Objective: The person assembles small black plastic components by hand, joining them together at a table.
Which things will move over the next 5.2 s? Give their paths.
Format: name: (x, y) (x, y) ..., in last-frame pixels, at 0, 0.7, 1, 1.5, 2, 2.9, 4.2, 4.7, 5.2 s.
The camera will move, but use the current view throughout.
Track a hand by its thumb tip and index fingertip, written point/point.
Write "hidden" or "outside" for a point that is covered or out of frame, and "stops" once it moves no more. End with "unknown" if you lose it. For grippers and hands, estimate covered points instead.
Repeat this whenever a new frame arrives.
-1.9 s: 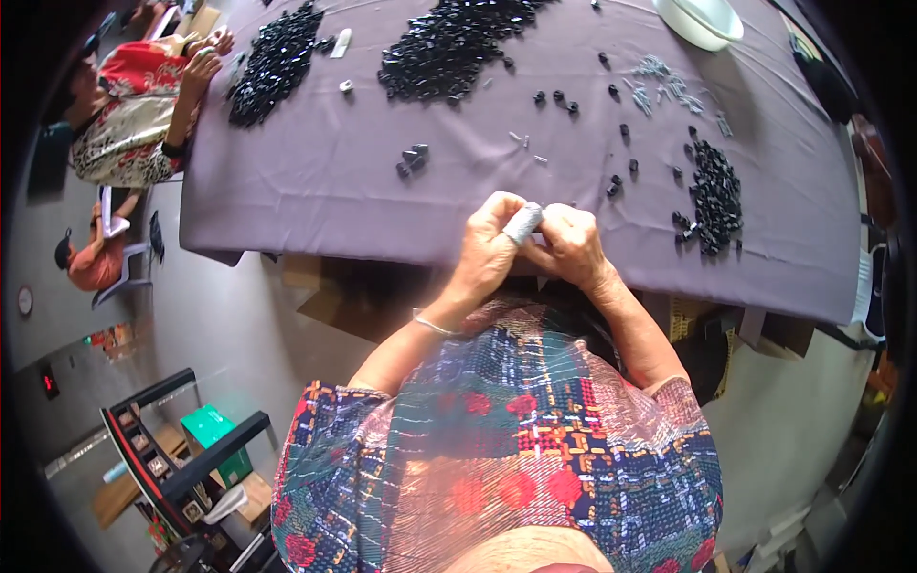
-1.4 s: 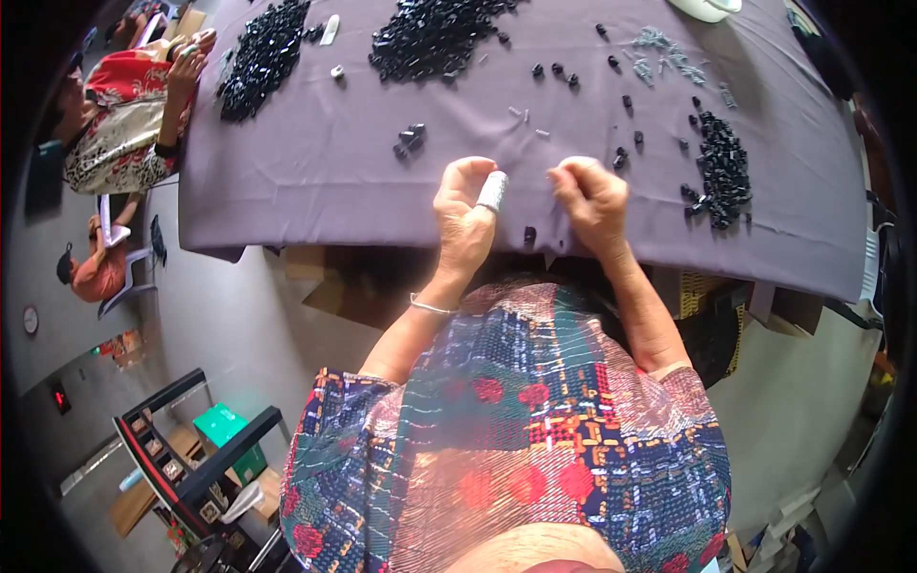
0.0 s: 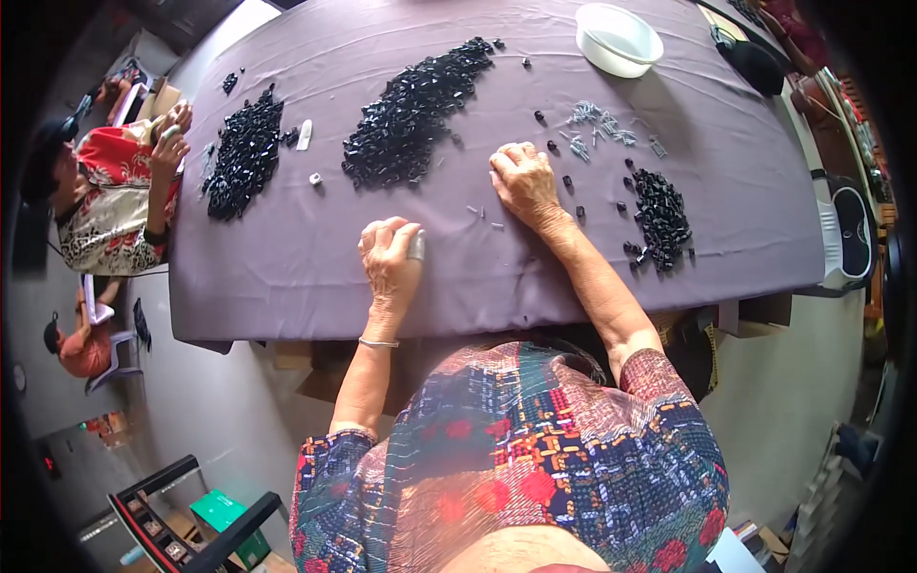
handful of black plastic parts: hidden hidden hidden hidden (446, 136) (545, 205) hidden (542, 200) (542, 200)
left hand: (414, 239)/(415, 228) (402, 245)/(398, 228) (456, 250)/(454, 231) (509, 240)/(505, 211) (514, 244)/(507, 218) (506, 262)/(501, 238) (483, 290)/(484, 273) (481, 293)/(481, 276) (481, 259)/(479, 242)
right hand: (494, 174)/(494, 165) (569, 181)/(561, 157) (541, 140)/(534, 124) (528, 168)/(526, 157) (446, 156)/(435, 143) (573, 240)/(558, 216) (521, 213)/(513, 199) (512, 229)/(511, 225) (527, 256)/(524, 247)

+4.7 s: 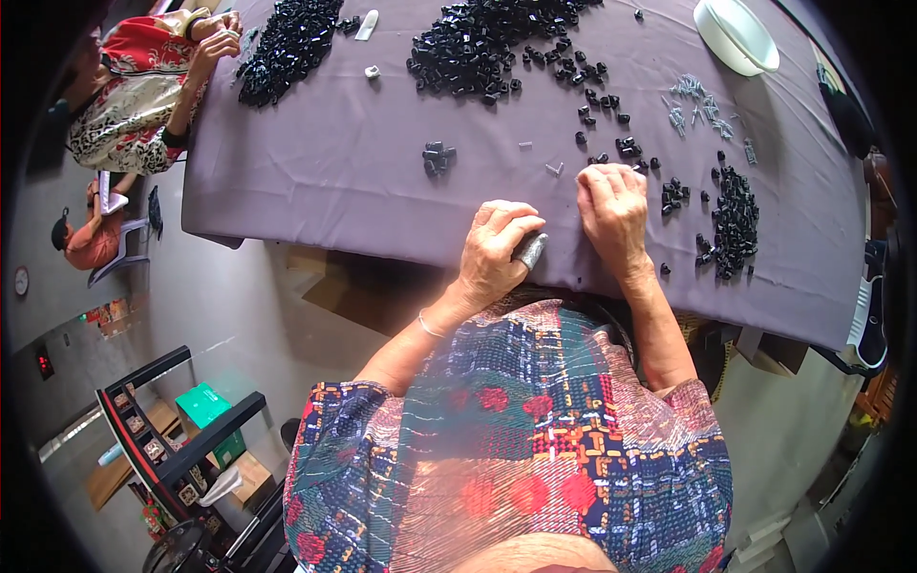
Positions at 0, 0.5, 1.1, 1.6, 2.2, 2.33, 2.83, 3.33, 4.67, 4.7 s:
small black plastic plunger: hidden hidden hidden (579, 155) (566, 228) (567, 234) (562, 243) (542, 228) (538, 235) (537, 234)
small metal spring: hidden hidden hidden hidden (573, 229) (571, 236) (567, 243) (548, 229) (544, 236) (543, 236)
left hand: (533, 239)/(539, 222) (543, 203)/(547, 185) (576, 126)/(573, 117) (570, 154)/(571, 149) (560, 234)/(559, 222) (557, 239)/(560, 227) (556, 249)/(557, 239) (525, 230)/(532, 223) stops
right hand: (584, 181)/(585, 176) (592, 214)/(593, 204) (594, 214)/(598, 206) (599, 213)/(601, 203) (579, 233)/(581, 225) (577, 238)/(579, 230) (572, 247)/(574, 240) (576, 229)/(578, 215) (644, 200)/(649, 183) (641, 196)/(646, 178)

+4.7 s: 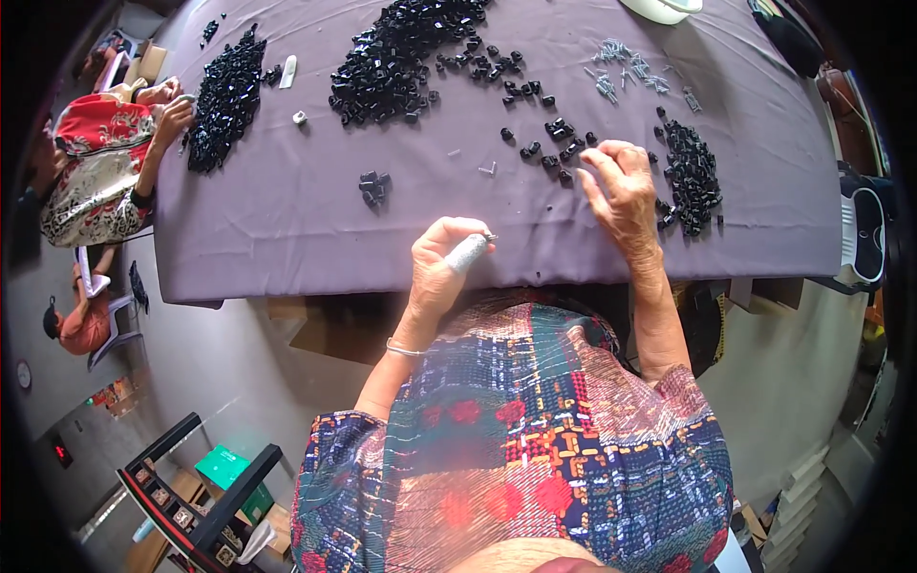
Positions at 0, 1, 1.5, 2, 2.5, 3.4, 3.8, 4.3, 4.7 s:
small black plastic plunger: (489, 238) (492, 235) (491, 235) (492, 235) (491, 233) (506, 232) (510, 238) hidden hidden
small metal spring: (494, 238) (497, 234) (498, 235) (499, 234) (499, 231) (514, 228) hidden hidden hidden
black plastic housing: hidden (580, 184) (573, 187) (565, 190) (545, 201) (518, 232) (515, 239) stops
left hand: (479, 240)/(477, 233) (483, 240)/(480, 230) (483, 242)/(478, 231) (484, 241)/(480, 231) (485, 235)/(482, 225) (499, 239)/(494, 229) (504, 246)/(499, 233) (504, 248)/(500, 235) (499, 245)/(508, 237)
right hand: (588, 174)/(588, 155) (585, 191)/(586, 173) (574, 177)/(576, 161) (569, 200)/(566, 183) (554, 206)/(548, 188) (530, 236)/(531, 219) (530, 239)/(529, 223) (525, 243)/(522, 229) (517, 262)/(522, 233)

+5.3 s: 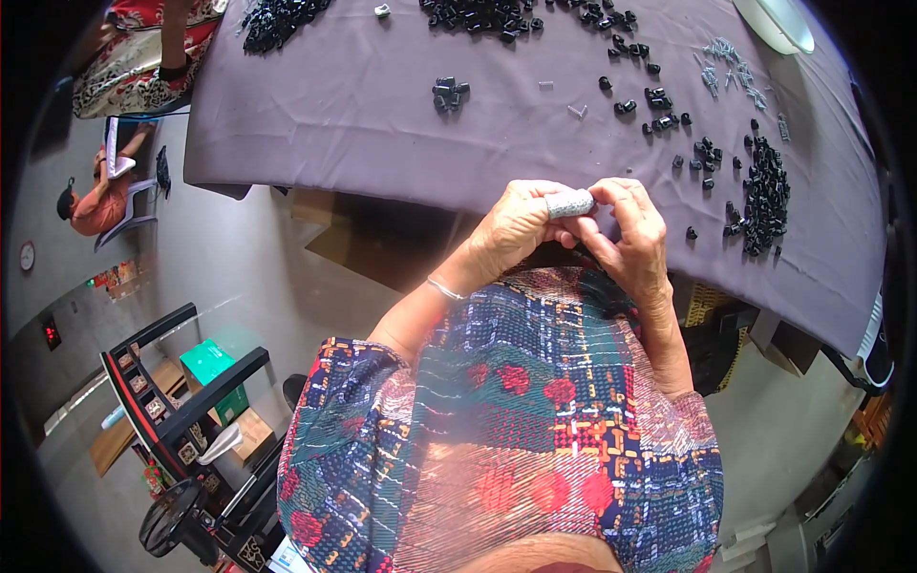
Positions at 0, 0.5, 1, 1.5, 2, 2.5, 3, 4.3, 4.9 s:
black plastic housing: (593, 202) hidden hidden hidden hidden (485, 88) stops
small black plastic plunger: hidden hidden hidden hidden hidden (613, 165) (566, 161) (575, 175) (572, 185)
small metal spring: (583, 112) (583, 112) (583, 112) (583, 112) (583, 112) (583, 112) (583, 112) (581, 177) (578, 186)
left hand: (582, 197)/(588, 205) (568, 203)/(569, 215) (570, 200)/(568, 215) (561, 201)/(558, 206) (489, 116)/(483, 102) (588, 173)/(592, 162) (557, 166)/(563, 164) (565, 181)/(568, 171) (560, 190)/(564, 176)
right hand: (586, 214)/(596, 190) (562, 225)/(592, 214) (562, 221)/(590, 215) (567, 217)/(588, 211) (640, 140)/(647, 131) (622, 163)/(620, 154) (604, 149)/(606, 145) (596, 182)/(596, 171) (589, 194)/(587, 184)

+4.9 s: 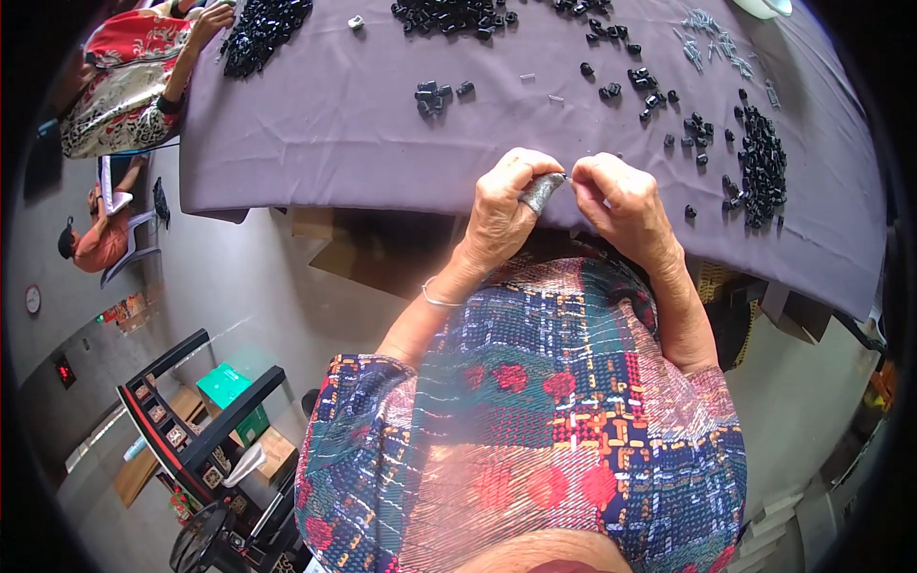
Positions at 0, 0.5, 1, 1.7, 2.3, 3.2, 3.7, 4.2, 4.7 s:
black plastic housing: hidden hidden hidden hidden hidden hidden (624, 113) (653, 134) (663, 155)

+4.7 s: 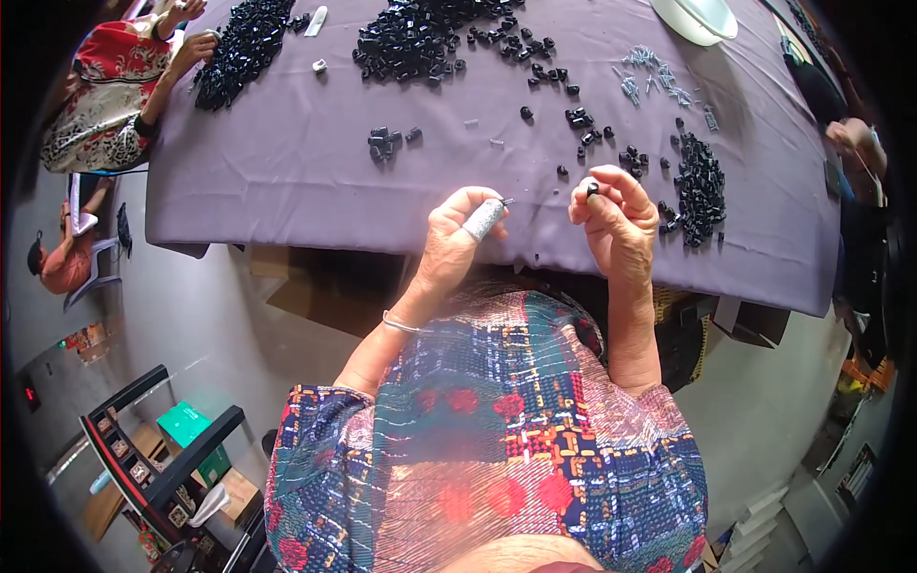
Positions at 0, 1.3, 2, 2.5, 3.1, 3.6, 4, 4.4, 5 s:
small black plastic plunger: (503, 202) (515, 197) (520, 210) (522, 213) (522, 216) (521, 218) hidden hidden hidden
small metal spring: (510, 201) (522, 196) (527, 209) hidden hidden hidden hidden hidden hidden
black plastic housing: (592, 189) (575, 191) (538, 206) (531, 211) (531, 214) (529, 217) (526, 219) (539, 226) (530, 223)
left hand: (495, 209)/(499, 203) (504, 205)/(508, 198) (513, 219)/(513, 210) (515, 222)/(514, 213) (514, 226)/(516, 218) (514, 227)/(516, 221) (511, 225)/(516, 221) (519, 228)/(536, 228) (515, 224)/(526, 228)
right hand: (597, 199)/(595, 179) (576, 194)/(575, 181) (546, 215)/(547, 197) (539, 221)/(539, 205) (540, 223)/(539, 207) (535, 226)/(536, 210) (528, 231)/(530, 211) (532, 244)/(541, 214) (529, 242)/(530, 215)

